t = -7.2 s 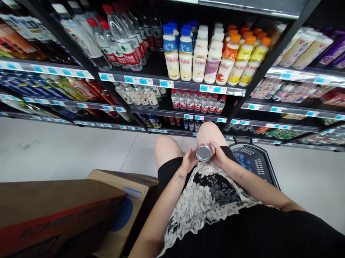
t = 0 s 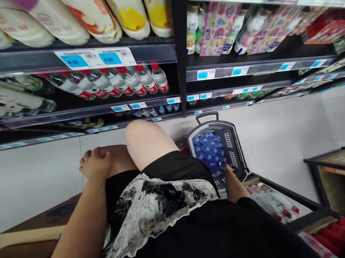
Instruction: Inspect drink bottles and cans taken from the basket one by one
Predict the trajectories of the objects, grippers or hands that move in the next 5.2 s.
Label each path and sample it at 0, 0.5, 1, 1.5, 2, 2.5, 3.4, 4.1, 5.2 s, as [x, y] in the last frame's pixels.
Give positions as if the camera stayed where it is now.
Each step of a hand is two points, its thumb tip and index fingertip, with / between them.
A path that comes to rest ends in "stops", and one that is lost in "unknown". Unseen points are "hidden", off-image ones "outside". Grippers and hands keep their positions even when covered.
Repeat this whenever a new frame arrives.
small water bottle with blue label: hidden hidden hidden [210, 153] [31, 235] [99, 205] [105, 200] [102, 202] [102, 195]
left hand: [109, 150]/[99, 147] [100, 156]/[90, 155] [104, 151]/[94, 149] [107, 163]/[103, 158] [85, 203]/[106, 185] [103, 223]/[122, 198] [80, 230]/[116, 205] [114, 223]/[120, 192] [87, 202]/[116, 193]

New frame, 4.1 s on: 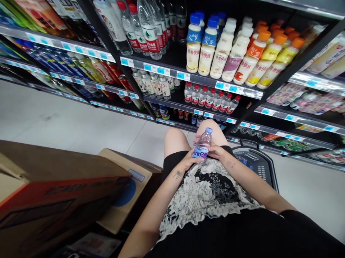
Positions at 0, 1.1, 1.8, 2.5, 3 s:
small water bottle with blue label: [203, 145] [199, 143] [199, 145] [204, 142] [194, 147]
left hand: [204, 160]/[205, 148] [191, 142]/[201, 149] [204, 158]/[202, 151] [199, 156]/[201, 149] [195, 148]/[196, 147]
right hand: [207, 151]/[198, 138] [202, 145]/[198, 137] [198, 151]/[197, 143] [202, 140]/[199, 139] [194, 142]/[191, 138]

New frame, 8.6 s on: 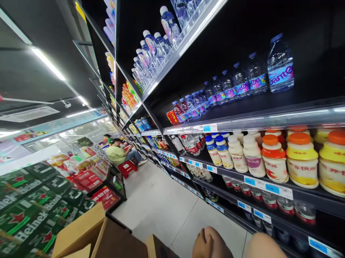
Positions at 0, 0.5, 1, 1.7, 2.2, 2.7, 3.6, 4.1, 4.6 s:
left hand: [210, 243]/[207, 238] [212, 240]/[207, 230] outside/[225, 252] outside outside outside outside outside outside

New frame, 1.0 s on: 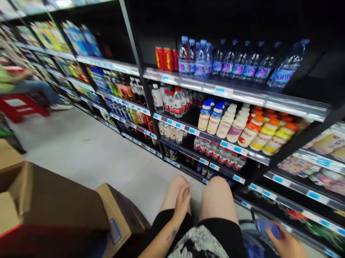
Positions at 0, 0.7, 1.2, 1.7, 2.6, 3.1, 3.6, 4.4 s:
small water bottle with blue label: [267, 229] [206, 217] [198, 197] [204, 199] [207, 209] [206, 209] [203, 206] [198, 192]
left hand: [191, 193]/[191, 187] [198, 240]/[210, 229] [194, 212]/[204, 209] [194, 210]/[210, 216] [206, 230]/[214, 225] [203, 232]/[211, 226] [201, 227]/[209, 222] [205, 206]/[202, 197]
right hand: [268, 226]/[271, 225] [210, 193]/[211, 195] [209, 187]/[196, 191] [212, 192]/[201, 195] [217, 187]/[200, 197] [209, 187]/[198, 198] [206, 187]/[196, 198] [203, 186]/[197, 189]

